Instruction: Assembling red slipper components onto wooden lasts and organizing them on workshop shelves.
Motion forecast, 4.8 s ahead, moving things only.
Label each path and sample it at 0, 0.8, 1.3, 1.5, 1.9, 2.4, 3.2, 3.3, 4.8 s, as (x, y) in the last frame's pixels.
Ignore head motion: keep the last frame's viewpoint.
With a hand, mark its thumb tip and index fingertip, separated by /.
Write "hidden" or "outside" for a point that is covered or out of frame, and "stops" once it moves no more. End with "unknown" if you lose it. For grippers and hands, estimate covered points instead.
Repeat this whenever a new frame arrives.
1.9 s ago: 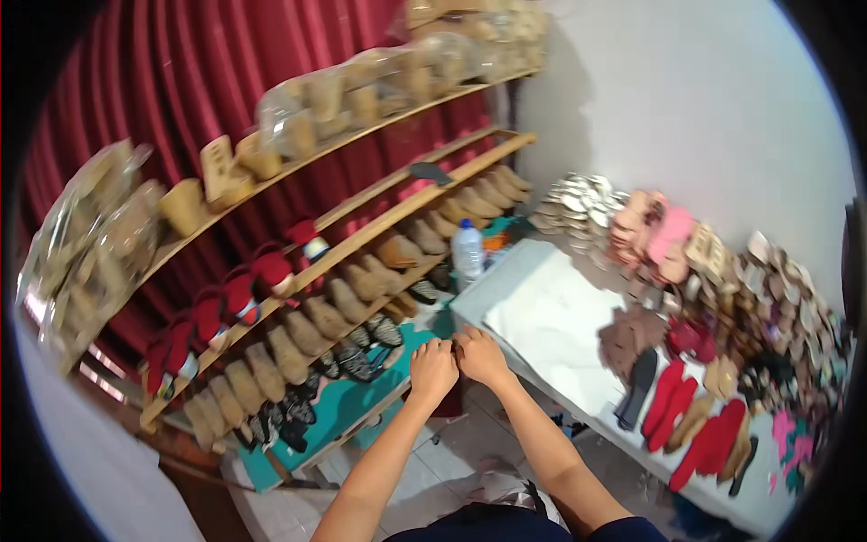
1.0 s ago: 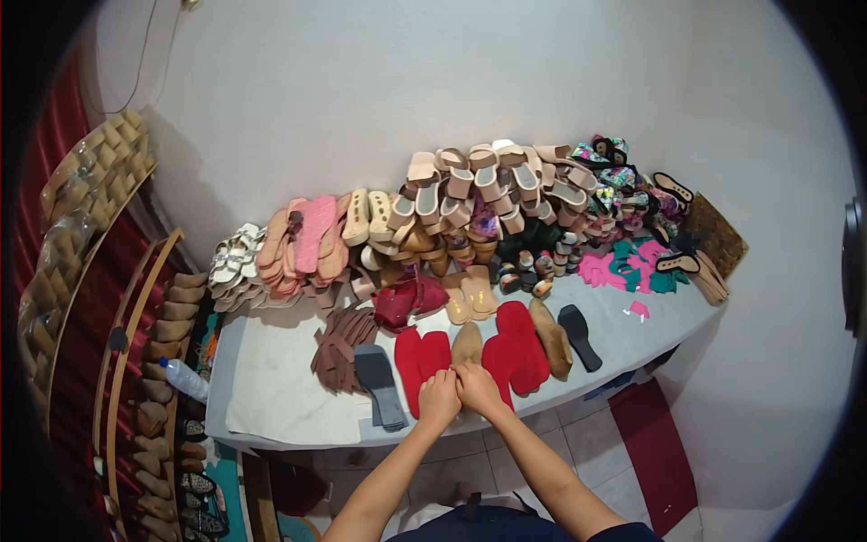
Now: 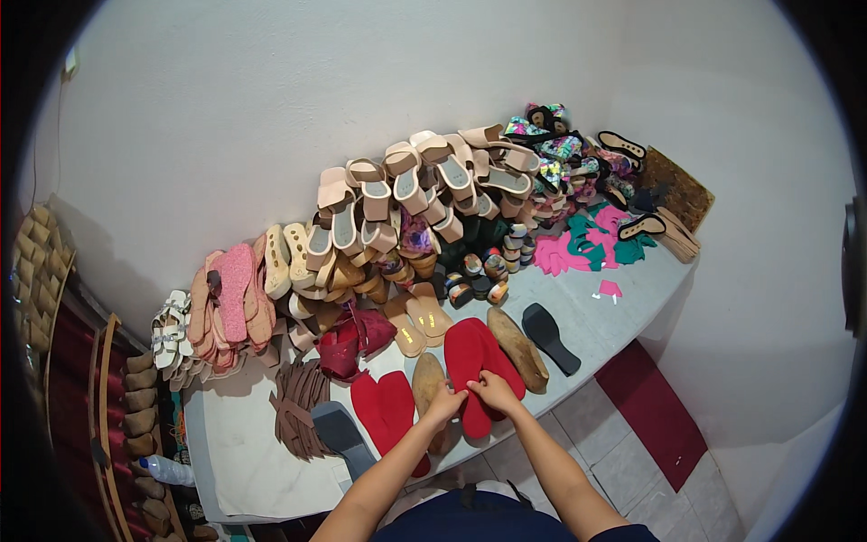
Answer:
red insole: (467, 373) (458, 352) (380, 392) (381, 400) (389, 401) stops
red insole: (497, 358) (497, 358) (497, 358) (497, 358) (497, 358) (475, 360) (472, 368) (471, 368) (471, 351)
left hand: (466, 388)/(453, 380) (456, 361)/(447, 357) (376, 402)/(368, 400) (374, 409)/(367, 408) (387, 410)/(369, 397) (478, 374)/(462, 358) (484, 379)/(453, 367) (484, 379)/(450, 365) (474, 350)/(474, 347)
right hand: (468, 384)/(479, 383) (478, 352)/(481, 354) (446, 369)/(440, 355) (403, 407)/(396, 388) (407, 416)/(403, 401) (479, 354)/(487, 334) (470, 358)/(469, 348) (469, 357)/(467, 348) (513, 363)/(518, 336)

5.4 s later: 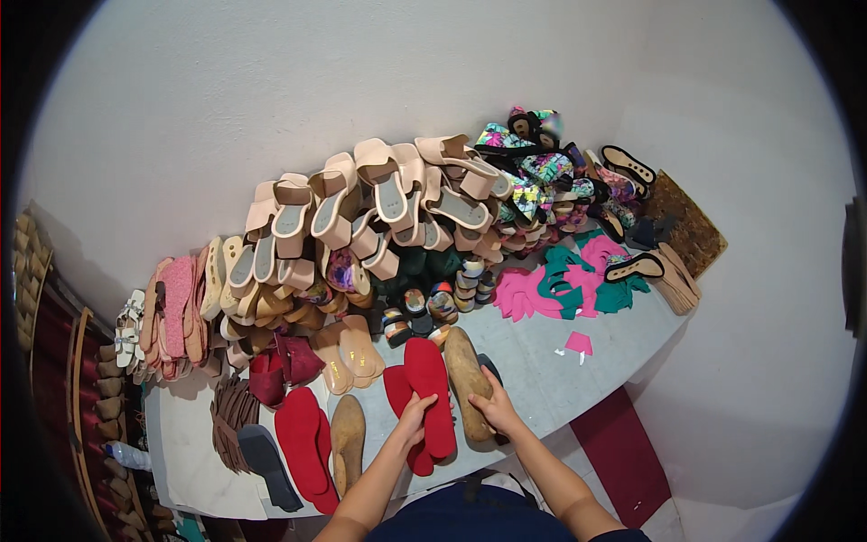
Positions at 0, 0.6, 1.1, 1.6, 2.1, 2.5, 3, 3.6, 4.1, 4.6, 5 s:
red insole: (431, 393) (440, 381) (442, 384) (440, 398) hidden hidden hidden hidden hidden hidden (358, 397)
wooden shoe last: (469, 386) (468, 378) (458, 373) (447, 373) (441, 376) (449, 386) (459, 385) (445, 391) (429, 398) (370, 404) (336, 417)
left hand: (435, 394)/(438, 387) (443, 371)/(436, 364) (430, 365)/(453, 360) (428, 366)/(446, 360) (431, 373)/(436, 367) (430, 373)/(460, 380) (434, 380)/(469, 382) (418, 398)/(462, 407) (409, 402)/(433, 406) (352, 409)/(397, 413) (309, 425)/(354, 426)
right hand: (470, 396)/(482, 366) (468, 389)/(479, 359) (461, 389)/(473, 354) (448, 395)/(463, 358) (442, 399)/(455, 364) (460, 338)/(448, 347) (461, 330)/(448, 338) (463, 334)/(447, 337) (437, 343)/(429, 347) (368, 346)/(363, 353) (332, 345)/(334, 349)

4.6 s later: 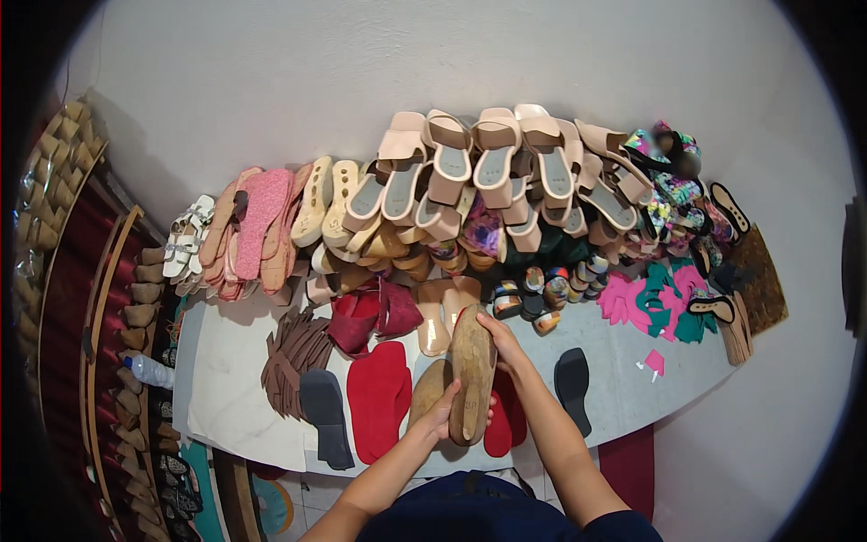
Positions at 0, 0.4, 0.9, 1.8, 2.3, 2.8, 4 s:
red insole: hidden (451, 363) (439, 368) (560, 369) hidden hidden hidden
wooden shoe last: (471, 375) (426, 382) (414, 386) (566, 397) (591, 402) (596, 396) (586, 384)
maroon slipper strap: (398, 309) (398, 309) (434, 308) (622, 324) (630, 357) (640, 355) (629, 348)
left hand: (452, 378)/(491, 390) (397, 386)/(443, 395) (382, 388)/(430, 396) (560, 402)/(562, 407) (598, 409)/(584, 393) (604, 401)/(588, 383) (581, 388)/(587, 391)
right hand: (482, 315)/(470, 320) (434, 303)/(430, 306) (453, 316)/(449, 307) (634, 327)/(625, 316) (634, 344)/(621, 341) (646, 343)/(633, 338) (644, 347)/(637, 331)

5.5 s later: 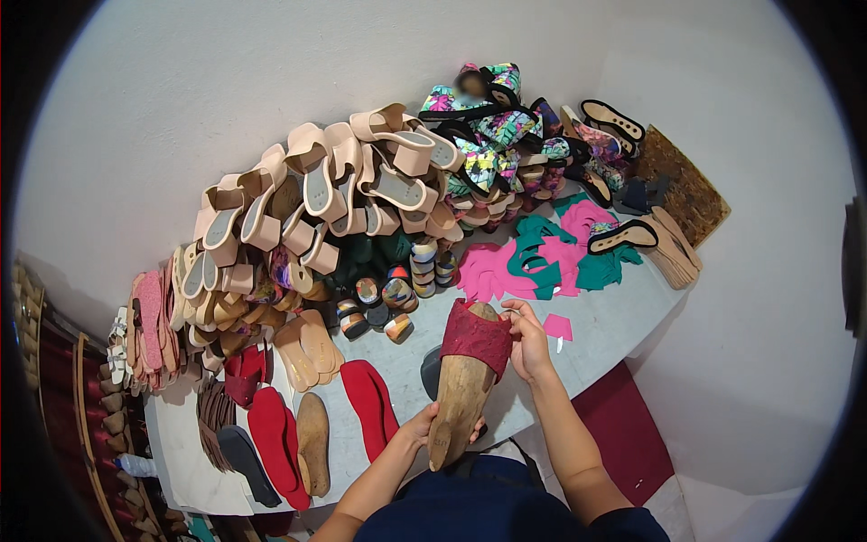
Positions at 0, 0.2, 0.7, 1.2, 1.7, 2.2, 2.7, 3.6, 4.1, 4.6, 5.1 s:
red insole: hidden hidden (449, 387) (453, 384) (457, 379) (462, 366) (437, 343) (445, 348) (446, 348) (449, 356) (453, 357)
wooden shoe last: (463, 383) (462, 384) (474, 383) (476, 386) (476, 390) (474, 385) (439, 365) (438, 373) (440, 377) (445, 381) (449, 382)
maroon slipper strap: (478, 339) (475, 338) (473, 327) (469, 340) (465, 344) (471, 328) (483, 353) (477, 364) (474, 364) (474, 372) (471, 371)
left hand: (430, 404)/(482, 406) (426, 403)/(483, 408) (472, 402)/(461, 363) (479, 400)/(455, 362) (484, 402)/(456, 359) (486, 400)/(440, 355) (447, 382)/(432, 340) (442, 382)/(429, 344) (448, 383)/(432, 350) unknown
right hand: (511, 326)/(505, 304) (508, 329)/(500, 306) (495, 315)/(496, 291) (466, 324)/(475, 312) (438, 308)/(449, 303) (447, 296)/(457, 295) (474, 327)/(473, 324) (484, 359)/(495, 333) (483, 353)/(497, 333) (488, 352)/(503, 328) (488, 346)/(499, 326)

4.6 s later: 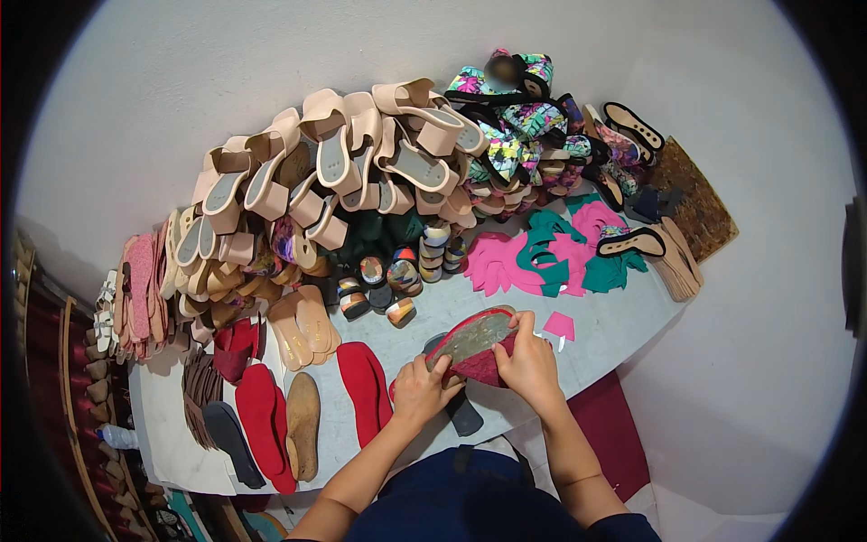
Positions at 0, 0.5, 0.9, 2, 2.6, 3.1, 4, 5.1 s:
red insole: (458, 347) (459, 347) (458, 345) (427, 362) (429, 284) (439, 290) hidden hidden
maroon slipper strap: (482, 366) (478, 364) (478, 363) (454, 317) (452, 325) (454, 329) (458, 324) (467, 319)
right hand: (498, 346)/(516, 324) (498, 340)/(511, 321) (496, 326)/(519, 295) (498, 311)/(484, 308) (492, 321)/(485, 314) (478, 330)/(486, 302) (487, 309)/(492, 296) (502, 307)/(485, 296)

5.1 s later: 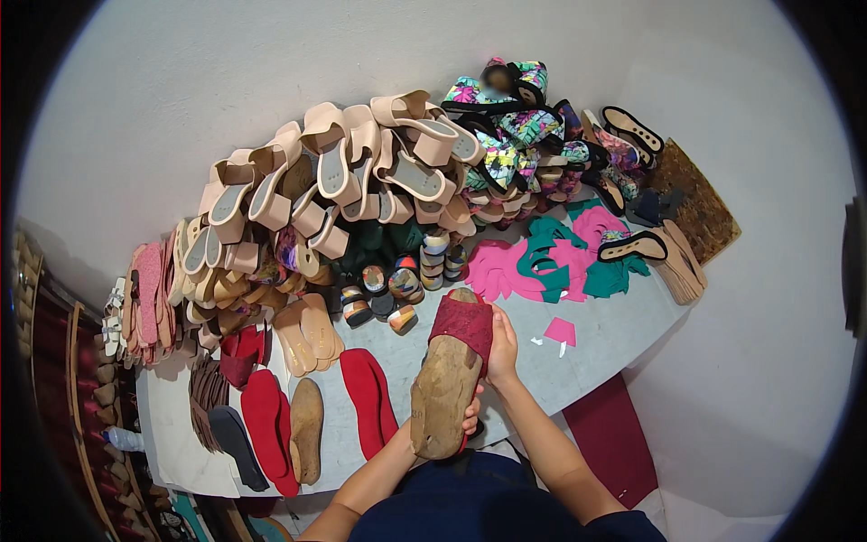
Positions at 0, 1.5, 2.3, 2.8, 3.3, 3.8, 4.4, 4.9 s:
red insole: hidden hidden hidden hidden (445, 292) (435, 288) (456, 294) (470, 298)
wooden shoe last: (448, 374) (472, 371) (470, 384) (460, 377) (453, 369) (446, 366) (461, 376) (469, 382)
maroon slipper strap: (463, 325) (477, 323) (479, 340) (464, 333) (456, 323) (447, 318) (469, 328) (479, 334)
left hand: (437, 375)/(482, 388) (465, 391)/(482, 376) (470, 408)/(477, 380) (450, 399)/(465, 378) (438, 391)/(463, 380) (429, 381)/(461, 375) (421, 390)/(481, 399) (433, 397)/(487, 400)
right hand: (499, 313)/(482, 303) (514, 313)/(488, 316) (520, 312)/(494, 319) (519, 314)/(482, 319) (480, 331)/(476, 353) (480, 334)/(459, 345) (486, 321)/(457, 321) (483, 320)/(450, 326)

